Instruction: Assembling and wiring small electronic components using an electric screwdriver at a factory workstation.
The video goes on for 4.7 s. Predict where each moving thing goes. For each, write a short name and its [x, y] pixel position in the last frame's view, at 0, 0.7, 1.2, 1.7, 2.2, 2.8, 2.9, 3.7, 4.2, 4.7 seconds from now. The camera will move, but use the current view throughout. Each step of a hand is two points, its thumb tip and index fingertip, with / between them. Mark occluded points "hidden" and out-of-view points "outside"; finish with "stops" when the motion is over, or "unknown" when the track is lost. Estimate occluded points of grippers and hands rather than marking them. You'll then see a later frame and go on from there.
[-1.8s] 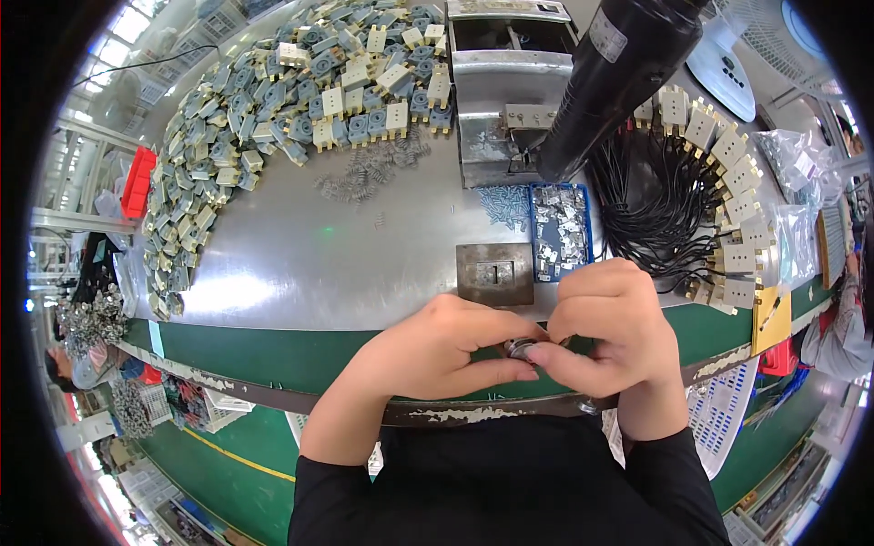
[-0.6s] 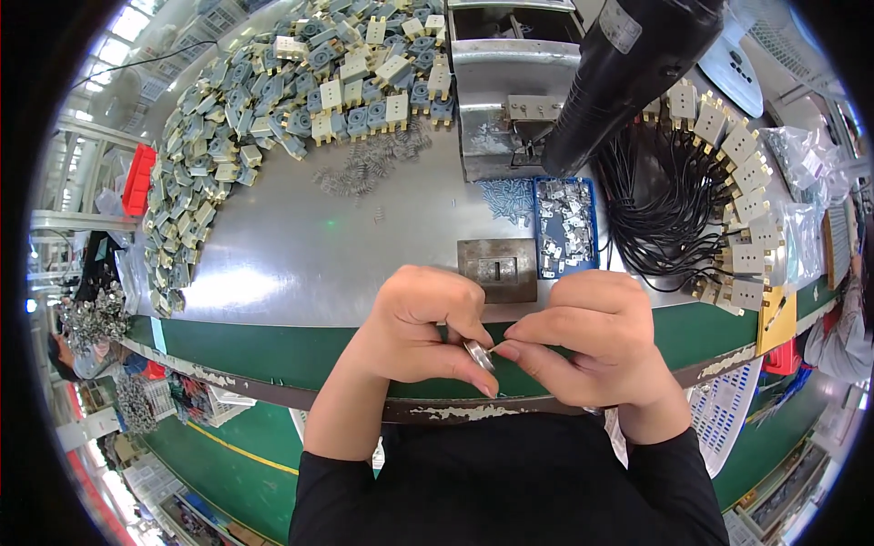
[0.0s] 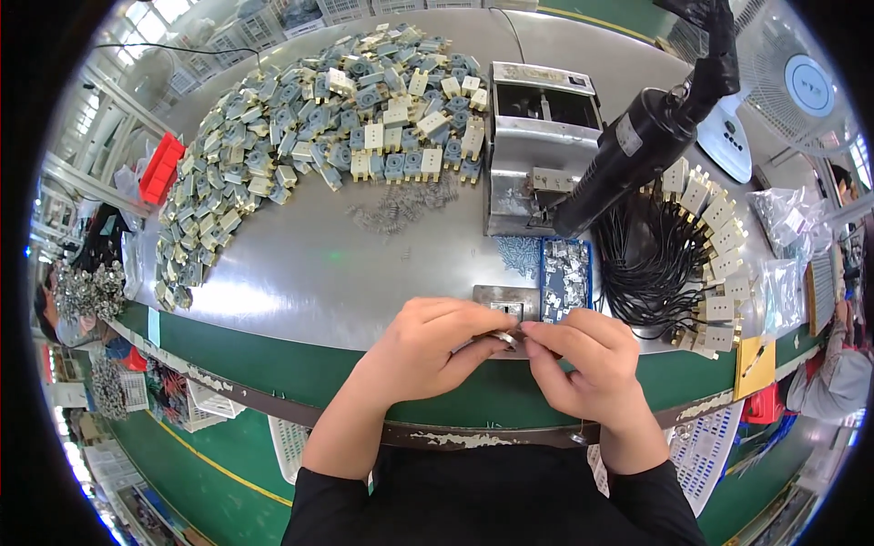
round metal disc with black wire: [504, 339] [505, 330] [504, 332] [497, 324] [494, 352] [529, 347] [524, 352] [580, 351] [545, 364] [559, 342]
grey and cream switch housing: hidden hidden hidden hidden hidden hidden hidden [334, 217] [442, 304] [481, 285]
left hand: [501, 347]/[504, 330] [510, 336]/[520, 327] [505, 336]/[514, 329] [499, 325]/[515, 333] [479, 351]/[507, 335] [263, 218]/[244, 194] [267, 207]/[251, 184] [308, 225]/[322, 213] [409, 301]/[437, 256] [486, 301]/[480, 261]
right hand: [532, 339]/[526, 330] [537, 340]/[523, 313] [527, 358]/[510, 323] [533, 337]/[513, 307] [539, 347]/[524, 305] [570, 302]/[572, 294] [570, 303]/[573, 296] [589, 293]/[589, 289] [579, 286]/[578, 283] [576, 287]/[578, 280]

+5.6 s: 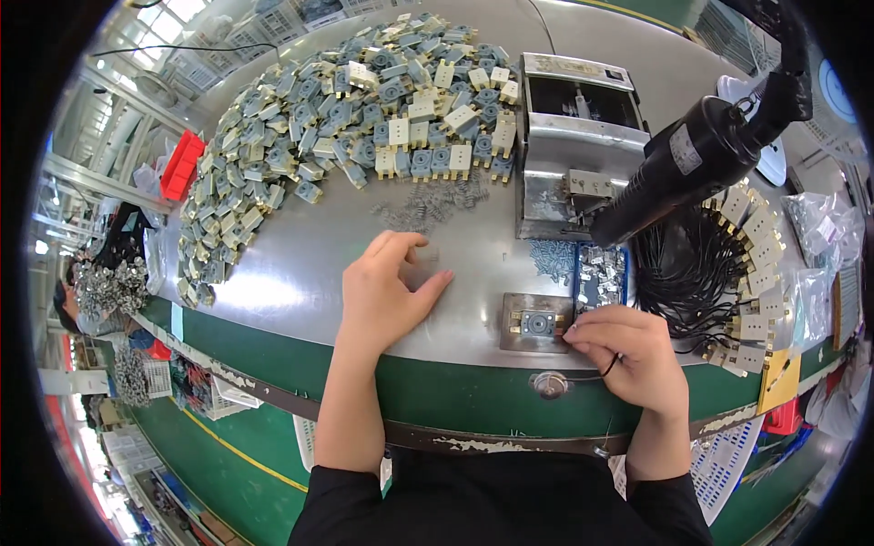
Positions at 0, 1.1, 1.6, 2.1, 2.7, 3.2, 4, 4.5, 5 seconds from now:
round metal disc with black wire: [550, 385] [644, 276] [582, 292] [536, 324] stops
left hand: [447, 277]/[430, 249] [511, 321]/[526, 300] [533, 340]/[537, 318] [540, 338]/[540, 296] [539, 341]/[541, 309] [547, 340]/[546, 315] [542, 342]/[549, 314] [544, 339]/[549, 311] [546, 341]/[541, 316]
right hand: [584, 344]/[572, 334] [661, 304]/[628, 299] [596, 315]/[590, 301] [571, 335]/[562, 319] [572, 328]/[566, 319] [574, 335]/[563, 323] [584, 325]/[569, 313] [573, 314]/[566, 306] [566, 319]/[554, 299]

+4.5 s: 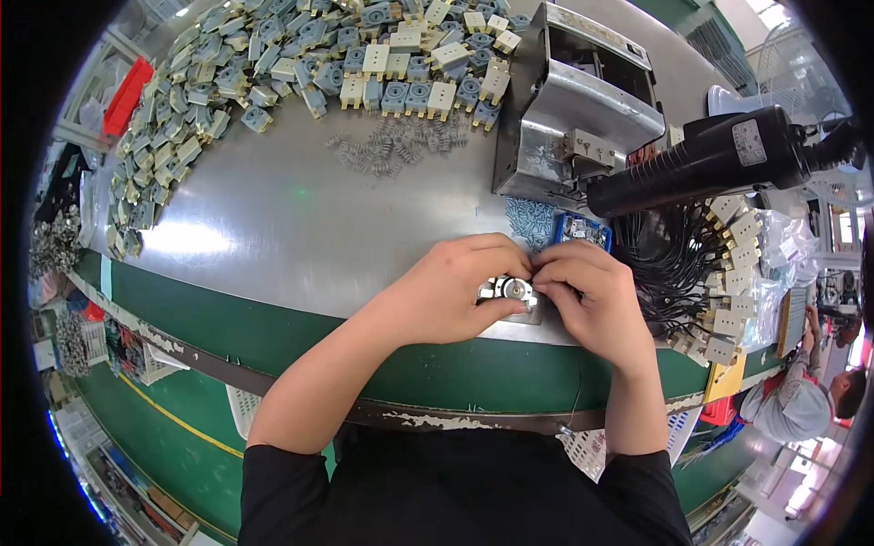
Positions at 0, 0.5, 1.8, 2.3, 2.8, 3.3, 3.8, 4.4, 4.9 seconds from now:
black electric screwdriver: [703, 161] [703, 161] [716, 142] [734, 138] [722, 131] [709, 265] [695, 285] [683, 295] [743, 160]
right hand: [549, 284]/[544, 275] [543, 289]/[533, 266] [794, 187]/[685, 81] [805, 178]/[721, 68] [791, 173]/[692, 62] [784, 345]/[692, 147] [758, 384]/[673, 190] [747, 411]/[675, 202] [822, 212]/[746, 88]

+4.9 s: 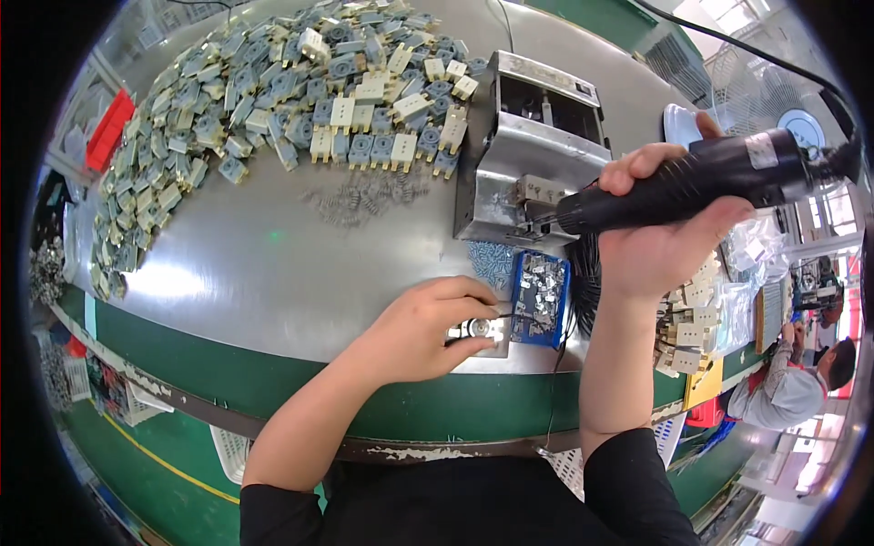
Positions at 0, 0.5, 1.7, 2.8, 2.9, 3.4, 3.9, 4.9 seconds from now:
round metal disc with black wire: [479, 328] [476, 326] [480, 326] [476, 325] [473, 325] [481, 325] [478, 350] [662, 344]
grey and cream switch housing: [472, 329] [470, 327] [476, 330] hidden hidden [473, 330] [472, 354] [667, 324]
black electric screwdriver: [690, 182] [673, 163] [609, 266] [589, 319] [589, 318] [626, 218] [649, 191] [649, 191]
left hand: [483, 345]/[493, 317] [481, 343]/[489, 316] [489, 342]/[488, 314] [486, 342]/[489, 316] [485, 341]/[488, 316] [487, 339]/[499, 309] [484, 361]/[487, 345] [542, 446]/[543, 392]
right hand: [767, 222]/[689, 112] [740, 191]/[661, 103] [694, 332]/[563, 166] [646, 437]/[536, 258] [646, 431]/[539, 242] [676, 281]/[608, 137] [557, 348]/[551, 299] [633, 316]/[677, 305]

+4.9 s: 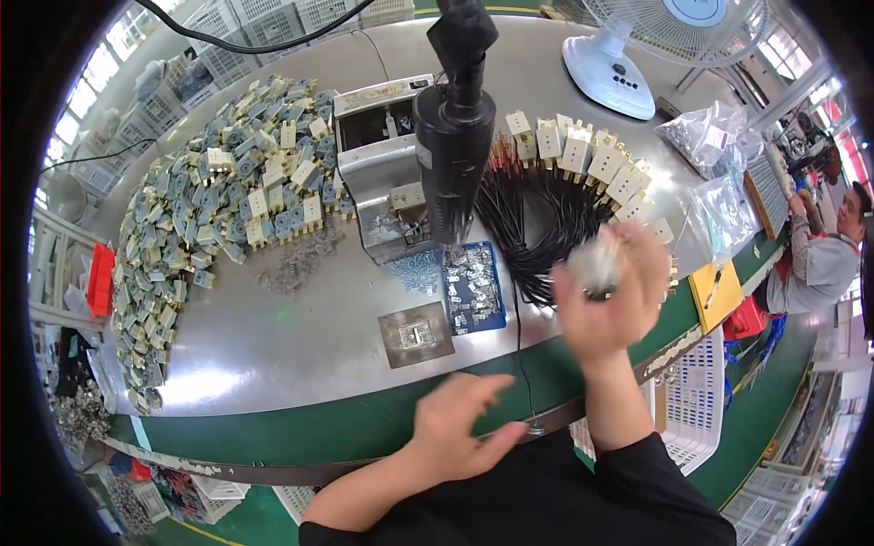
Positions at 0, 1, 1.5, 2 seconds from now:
round metal disc with black wire: hidden [381, 367] [395, 333] [424, 350]
left hand: [523, 427]/[498, 375] [398, 375]/[383, 358] [403, 348]/[402, 319] [422, 350]/[443, 325]
right hand: [555, 271]/[595, 241] [425, 360]/[422, 345] [443, 341]/[432, 333] [452, 334]/[447, 329]

